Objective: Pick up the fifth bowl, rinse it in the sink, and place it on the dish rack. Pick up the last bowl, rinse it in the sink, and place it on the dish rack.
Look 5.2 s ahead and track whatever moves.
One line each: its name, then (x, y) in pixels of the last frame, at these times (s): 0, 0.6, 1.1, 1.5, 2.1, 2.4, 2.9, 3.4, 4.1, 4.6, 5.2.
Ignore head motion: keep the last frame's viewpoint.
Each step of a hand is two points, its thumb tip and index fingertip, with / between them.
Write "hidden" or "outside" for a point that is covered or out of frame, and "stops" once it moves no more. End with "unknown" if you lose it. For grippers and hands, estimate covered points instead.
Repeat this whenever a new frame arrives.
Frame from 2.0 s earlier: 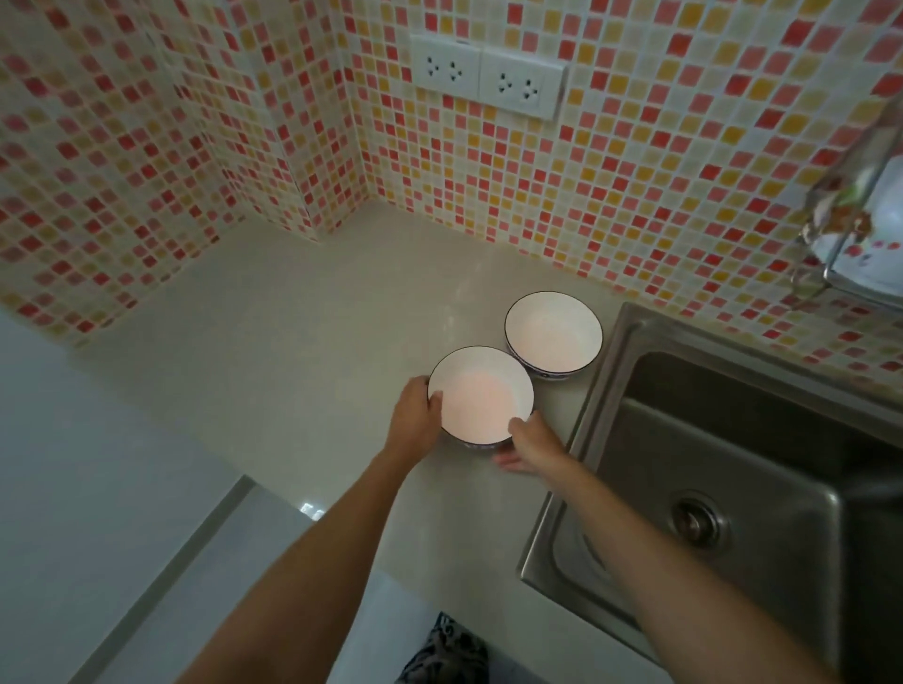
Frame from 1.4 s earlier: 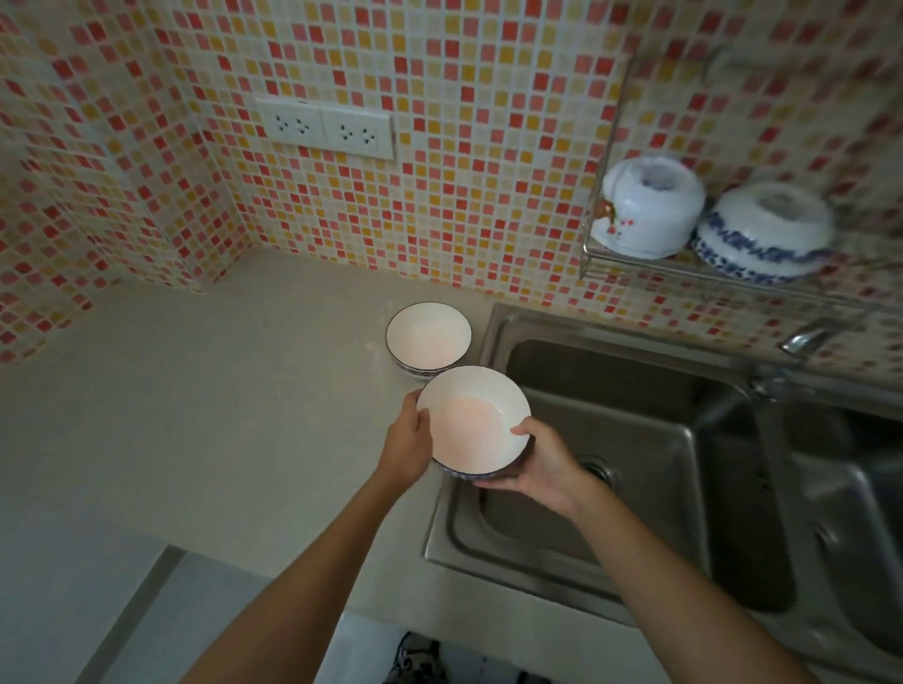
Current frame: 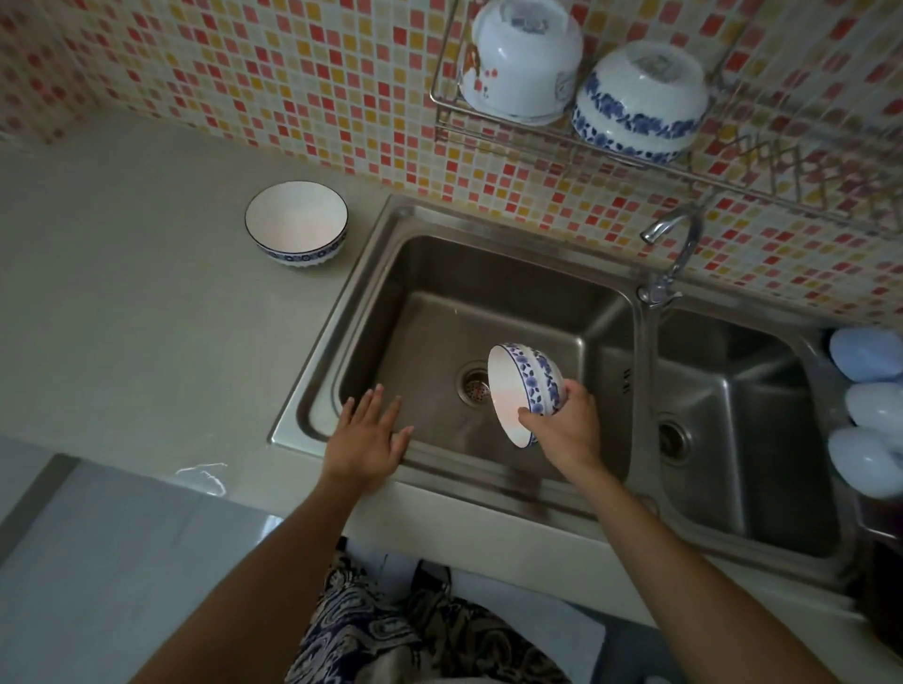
white bowl with blue floral band: (526, 395) (512, 397) (537, 375) (570, 269) (600, 88) outside outside (527, 27) (534, 50) stops
left hand: (409, 426)/(397, 394) (410, 427)/(398, 391) (413, 429)/(394, 388) (436, 207)/(427, 144) (466, 145)/(471, 66) (466, 152)/(469, 66) (461, 153)/(469, 66) (464, 152)/(469, 65) (496, 102)/(487, 28) (550, 78)/outside (549, 58)/outside
right hand: (519, 416)/(550, 392) (518, 442)/(536, 381) (530, 395)/(563, 372) (611, 288)/(600, 282) (666, 97)/(650, 95) outside (556, 47)/outside (538, 95)/outside (554, 105)/(595, 4) (624, 113)/(710, 59) (627, 101)/(688, 48)

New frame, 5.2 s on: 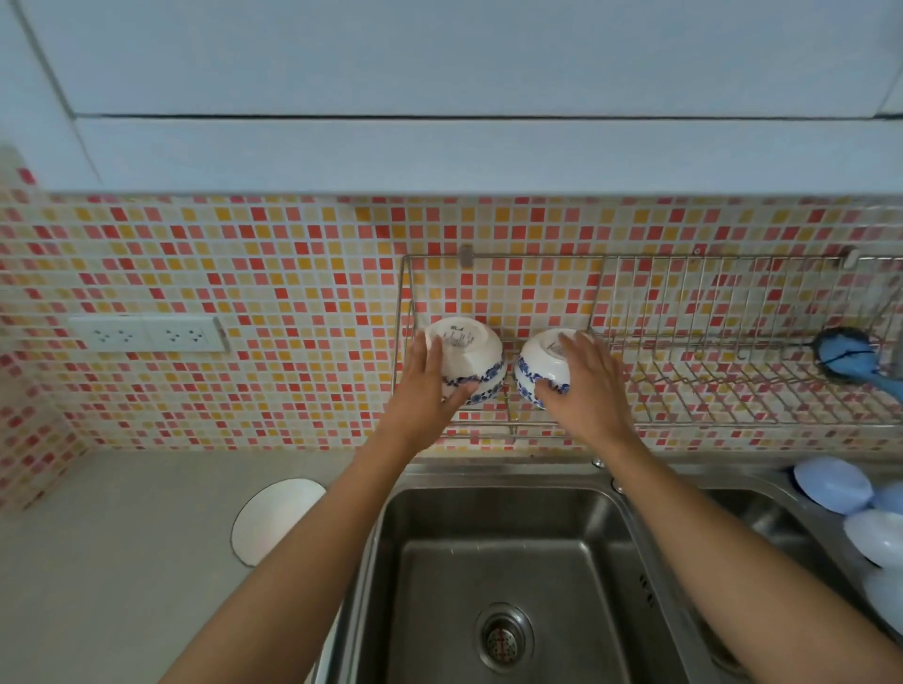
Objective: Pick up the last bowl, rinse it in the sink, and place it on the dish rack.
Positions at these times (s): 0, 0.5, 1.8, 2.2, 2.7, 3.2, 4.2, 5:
white bowl with dark rim and blue pattern: (277, 520) (277, 520) (386, 569) (490, 592) (565, 669) (578, 679) (561, 645) (609, 460)
left hand: (473, 379)/(436, 327) (254, 496)/(219, 477) (335, 560)/(342, 553) (441, 578)/(443, 570) outside outside outside/(432, 666) (495, 440)/(476, 389)
right hand: (537, 381)/(563, 338) (324, 527)/(323, 494) (406, 594)/(401, 579) (526, 617)/(513, 606) outside/(586, 675) outside/(592, 667) (568, 648)/(591, 641) (681, 488)/(638, 464)

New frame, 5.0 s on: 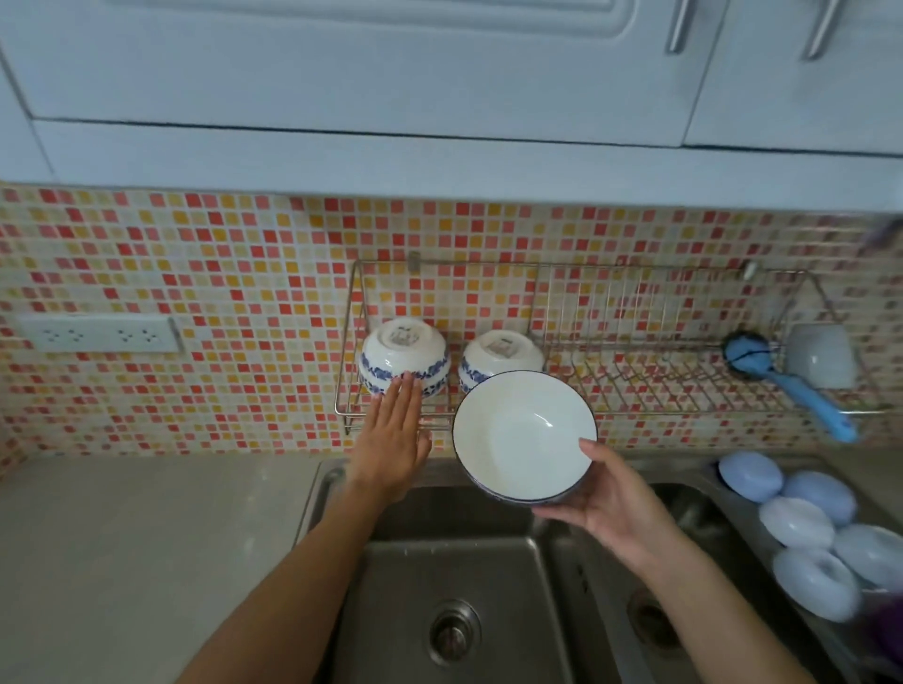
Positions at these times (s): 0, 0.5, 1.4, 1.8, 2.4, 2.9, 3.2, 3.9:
white bowl with dark rim and blue pattern: (523, 437) (547, 316) (499, 347) (499, 353) stops
left hand: (431, 427)/(416, 381) (431, 421)/(415, 379) (432, 424)/(416, 378) (431, 425)/(417, 379) (419, 372)/(398, 335) (413, 374)/(391, 334) (417, 370)/(398, 332) (411, 413)/(395, 375)
right hand: (570, 452)/(552, 443) (555, 326)/(570, 313) (502, 387)/(508, 322) (498, 396)/(501, 336) (494, 378)/(514, 333) (498, 378)/(514, 333) (484, 384)/(513, 344) (464, 412)/(504, 374)

